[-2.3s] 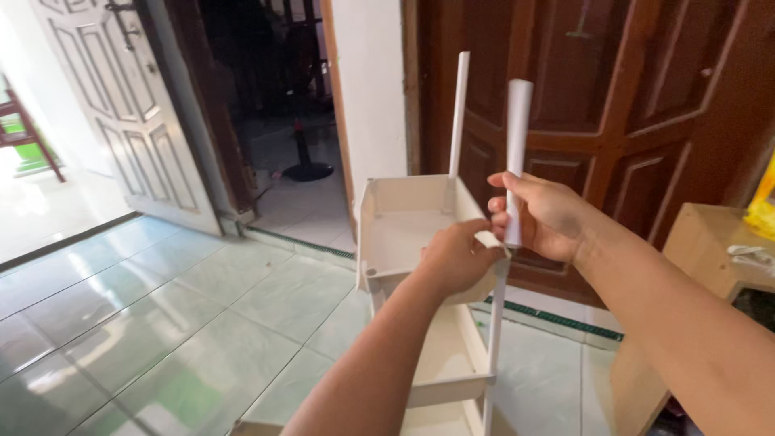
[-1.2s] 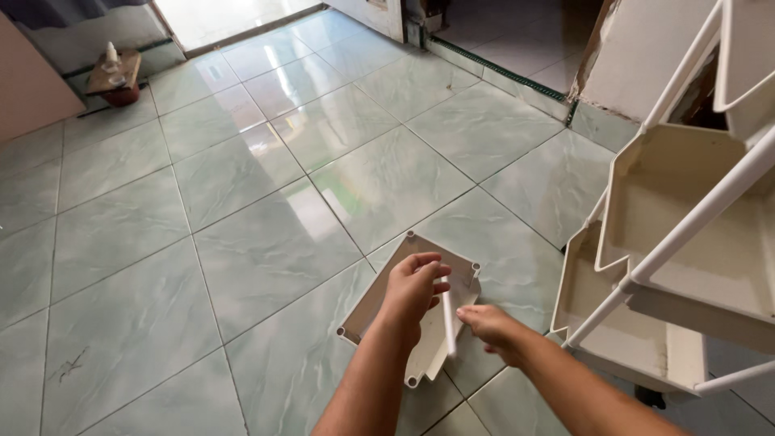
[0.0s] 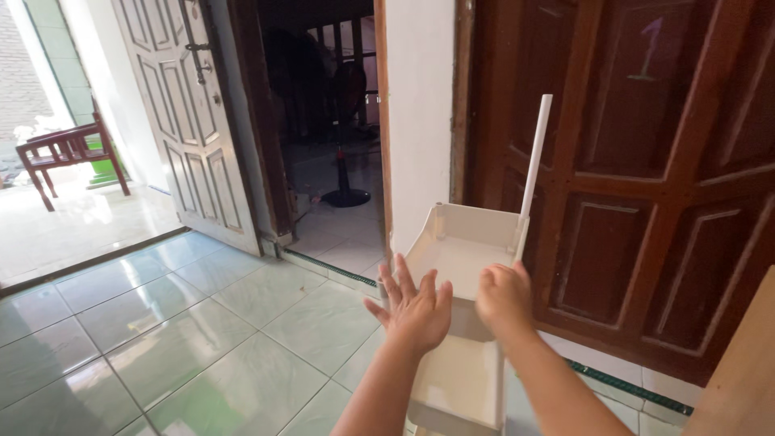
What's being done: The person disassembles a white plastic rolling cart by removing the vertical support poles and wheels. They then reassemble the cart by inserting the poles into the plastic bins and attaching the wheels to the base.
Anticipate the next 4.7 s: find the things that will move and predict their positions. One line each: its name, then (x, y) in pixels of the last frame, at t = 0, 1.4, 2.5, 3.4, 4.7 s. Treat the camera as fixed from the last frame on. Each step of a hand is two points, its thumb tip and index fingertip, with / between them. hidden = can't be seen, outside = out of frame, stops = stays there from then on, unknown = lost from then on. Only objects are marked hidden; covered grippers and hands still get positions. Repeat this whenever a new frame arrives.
white plastic rolling cart: (458, 357) (428, 385) (432, 368) (423, 378) (420, 379)
white plastic bin: (466, 266) (424, 285) (425, 272) (419, 278) (417, 280)
white plastic pole: (535, 157) (575, 201) (572, 195) (570, 197) (552, 208)
left hand: (450, 281)/(434, 270) (551, 302)/(541, 290) (530, 303)/(529, 297) (511, 306)/(518, 308) (532, 319)/(518, 308)
right hand: (484, 266)/(483, 270) (552, 268)/(538, 265) (543, 227)/(532, 261) (525, 213)/(514, 248) (509, 234)/(521, 259)

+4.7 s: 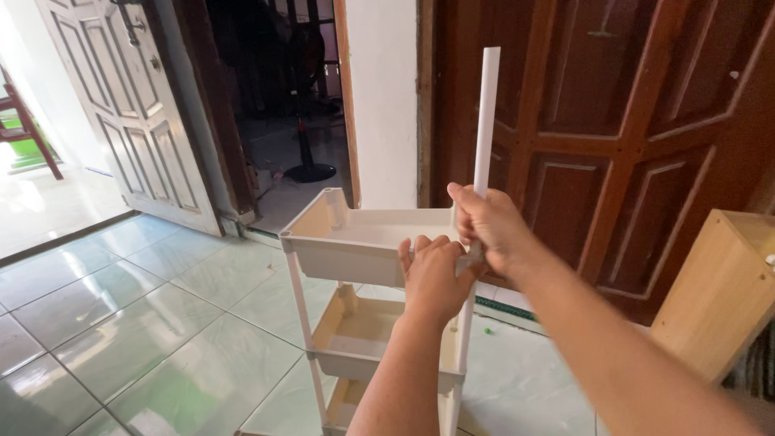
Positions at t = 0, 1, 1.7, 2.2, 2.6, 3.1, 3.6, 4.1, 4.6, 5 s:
white plastic rolling cart: (375, 333) (369, 328) (369, 328) (369, 328) (377, 317) (392, 311) (457, 304) (448, 310) (493, 334) (568, 357)
white plastic bin: (373, 239) (370, 228) (370, 228) (370, 228) (377, 228) (393, 227) (463, 207) (459, 210) (538, 220) (584, 270)
white plastic pole: (484, 151) (402, 201) outside outside hidden hidden hidden hidden hidden hidden
left hand: (478, 268)/(466, 259) (438, 279)/(410, 227) outside (364, 350)/(361, 340) (457, 278)/(438, 277) (461, 283)/(441, 279) (451, 282)/(443, 285) (433, 289)/(424, 282) (451, 225)/(447, 249) (509, 209)/(509, 237)
right hand: (454, 185)/(466, 209) (419, 209)/(409, 229) outside (443, 292)/(468, 268) (451, 253)/(449, 237) (429, 265)/(454, 260) (430, 247)/(451, 260) (427, 255)/(439, 254) (434, 197)/(472, 220) (501, 191)/(515, 212)

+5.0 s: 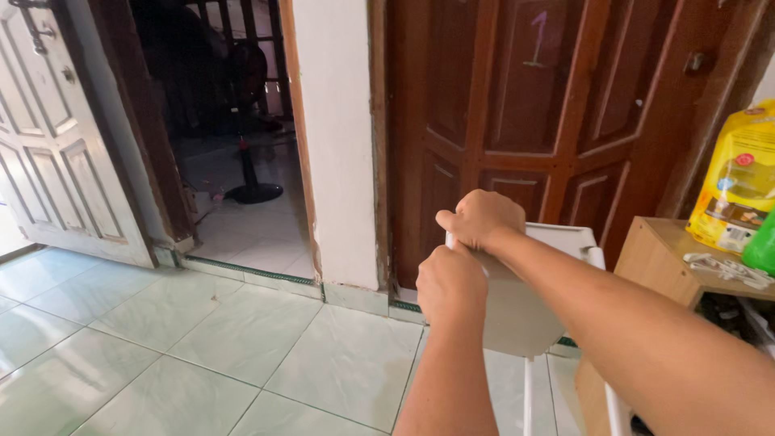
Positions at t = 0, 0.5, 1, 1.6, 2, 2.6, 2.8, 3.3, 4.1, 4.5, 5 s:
white plastic rolling cart: (521, 381) (497, 419) outside (501, 377) (453, 356) (411, 359) (439, 336) (395, 347) (380, 350) (430, 343) (459, 342)
white plastic bin: (527, 291) (507, 309) (483, 323) (526, 254) (448, 241) (421, 246) (441, 240) (374, 252) (367, 250) (421, 240) (456, 242)
left hand: (458, 241)/(460, 267) (470, 276)/(462, 285) (469, 275)/(462, 295) (467, 239)/(453, 256) (387, 288)/(385, 287) (441, 303)/(425, 314) (444, 301)/(428, 306) (346, 316)/(288, 318) (417, 317)/(368, 298) (443, 315)/(430, 313) (433, 323)/(422, 319)
right hand: (449, 222)/(463, 242) (455, 249)/(462, 256) (463, 249)/(468, 258) (466, 214)/(468, 216) (448, 283)/(448, 270) (406, 264)/(430, 280) (411, 256)/(438, 268) (480, 250)/(464, 223) (421, 281)/(431, 276) (412, 289)/(442, 278) (419, 275)/(450, 279)

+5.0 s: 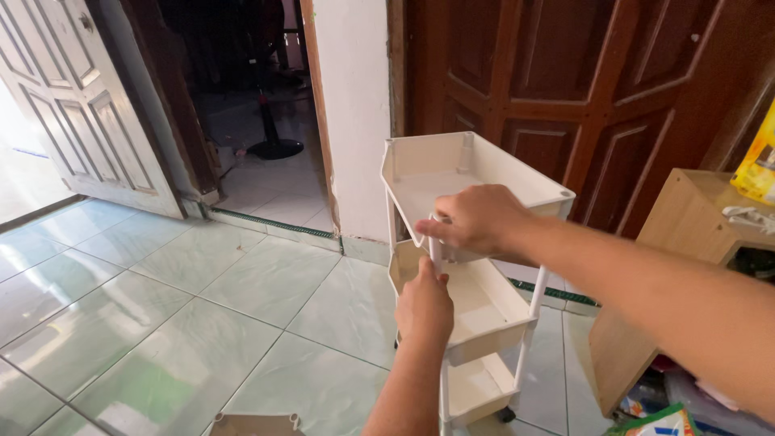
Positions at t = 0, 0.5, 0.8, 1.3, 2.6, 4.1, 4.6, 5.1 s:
white plastic rolling cart: (466, 297) (451, 297) (476, 289) (491, 289) (492, 393) (461, 312) (463, 336) (458, 324)
white plastic bin: (472, 194) (481, 193) (498, 191) (517, 191) (544, 276) (486, 208) (588, 170) (578, 149)
white plastic pole: hidden hidden hidden hidden (493, 247) (525, 337) (466, 276) (460, 280)
left hand: (441, 277)/(429, 272) (496, 281)/(460, 265) (468, 259)/(458, 263) (459, 260)/(456, 258) (503, 226)/(491, 253) (554, 280)/(534, 280) (497, 234)/(473, 265) (473, 247)/(471, 252)
right hand: (426, 226)/(459, 232) (438, 236)/(468, 244) (440, 223)/(474, 237) (447, 210)/(471, 229) (526, 178)/(526, 194) (490, 230)/(520, 245) (593, 62)/(587, 101) (596, 110)/(599, 145)

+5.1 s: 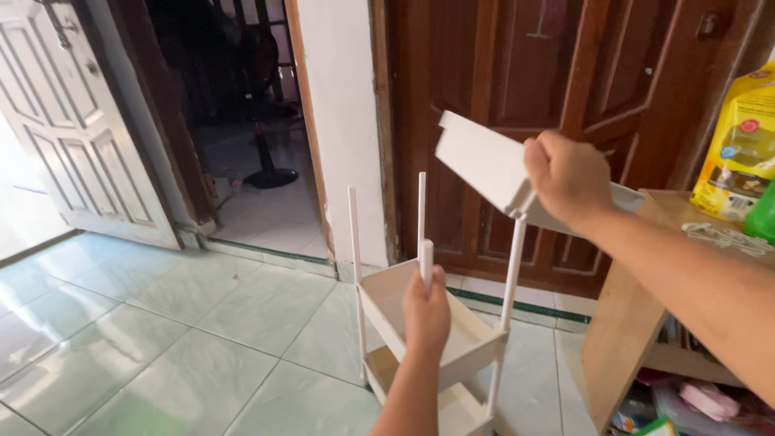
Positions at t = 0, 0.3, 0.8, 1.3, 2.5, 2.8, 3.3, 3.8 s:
white plastic rolling cart: (430, 339) (433, 339) (374, 370) (374, 370) (444, 325) (465, 322) (486, 350) (492, 340)
white plastic bin: (527, 176) (363, 188) (245, 424) outside outside stops
white plastic pole: (427, 297) (440, 320) (423, 358) hidden (473, 303) (477, 297) (538, 312) (526, 304)
left hand: (441, 267)/(440, 273) (443, 309)/(426, 297) outside outside (472, 383)/(447, 343) (472, 360)/(453, 334) (518, 370)/(502, 337) (530, 366)/(519, 338)
right hand: (529, 144)/(537, 172) (395, 225)/(414, 231) outside outside (453, 340)/(444, 353) (474, 331)/(457, 331) (511, 319)/(502, 339) (505, 316)/(506, 342)

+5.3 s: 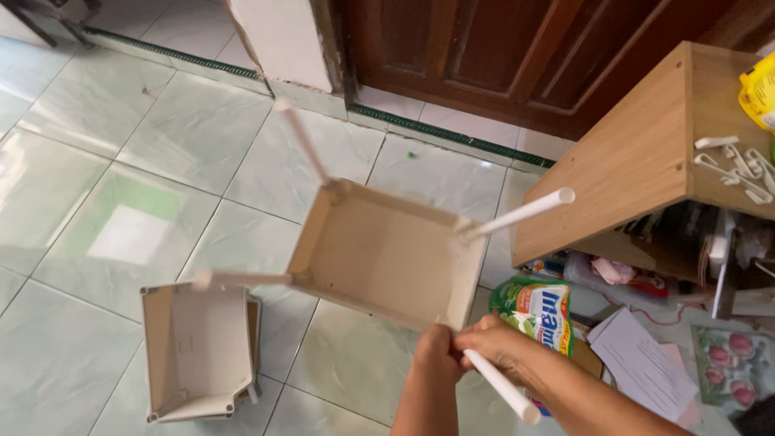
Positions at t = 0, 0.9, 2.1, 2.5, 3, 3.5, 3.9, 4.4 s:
white plastic rolling cart: (387, 257) (292, 185) (318, 264) outside (204, 272) (202, 196) (143, 276) (189, 279)
white plastic pole: (496, 381) (477, 277) hidden hidden hidden hidden hidden hidden
left hand: (451, 330)/(468, 328) (409, 220)/(416, 220) (204, 240)/(248, 225) (122, 309)/(225, 326) outside/(116, 217) outside outside outside/(160, 160)
right hand: (450, 344)/(451, 352) (447, 260)/(458, 258) unknown

